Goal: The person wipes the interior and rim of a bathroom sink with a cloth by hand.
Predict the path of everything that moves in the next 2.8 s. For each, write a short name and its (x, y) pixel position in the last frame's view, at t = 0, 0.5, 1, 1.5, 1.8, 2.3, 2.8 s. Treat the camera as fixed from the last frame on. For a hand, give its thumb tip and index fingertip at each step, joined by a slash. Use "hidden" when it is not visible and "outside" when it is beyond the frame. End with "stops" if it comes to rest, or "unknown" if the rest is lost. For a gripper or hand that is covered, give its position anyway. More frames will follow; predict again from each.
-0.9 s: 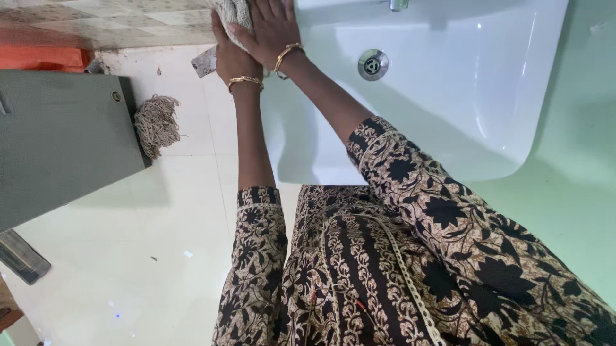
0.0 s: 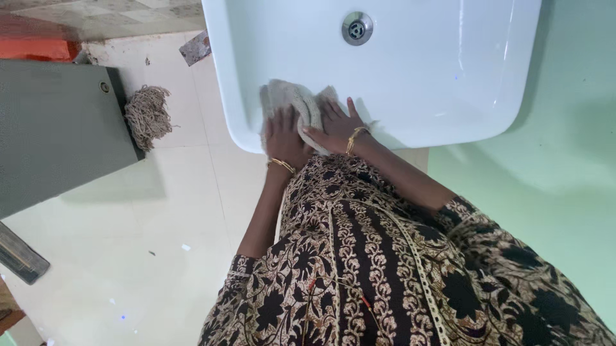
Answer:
beige woven cleaning cloth: (298, 109) (479, 82) outside outside outside outside (229, 143)
left hand: (312, 139)/(299, 113) (463, 118)/(463, 77) (444, 17)/outside (285, 19)/(247, 6) outside/(220, 0) outside (249, 152)/(253, 147)
right hand: (308, 133)/(315, 111) (499, 94)/(539, 58) outside outside outside outside (231, 154)/(210, 133)

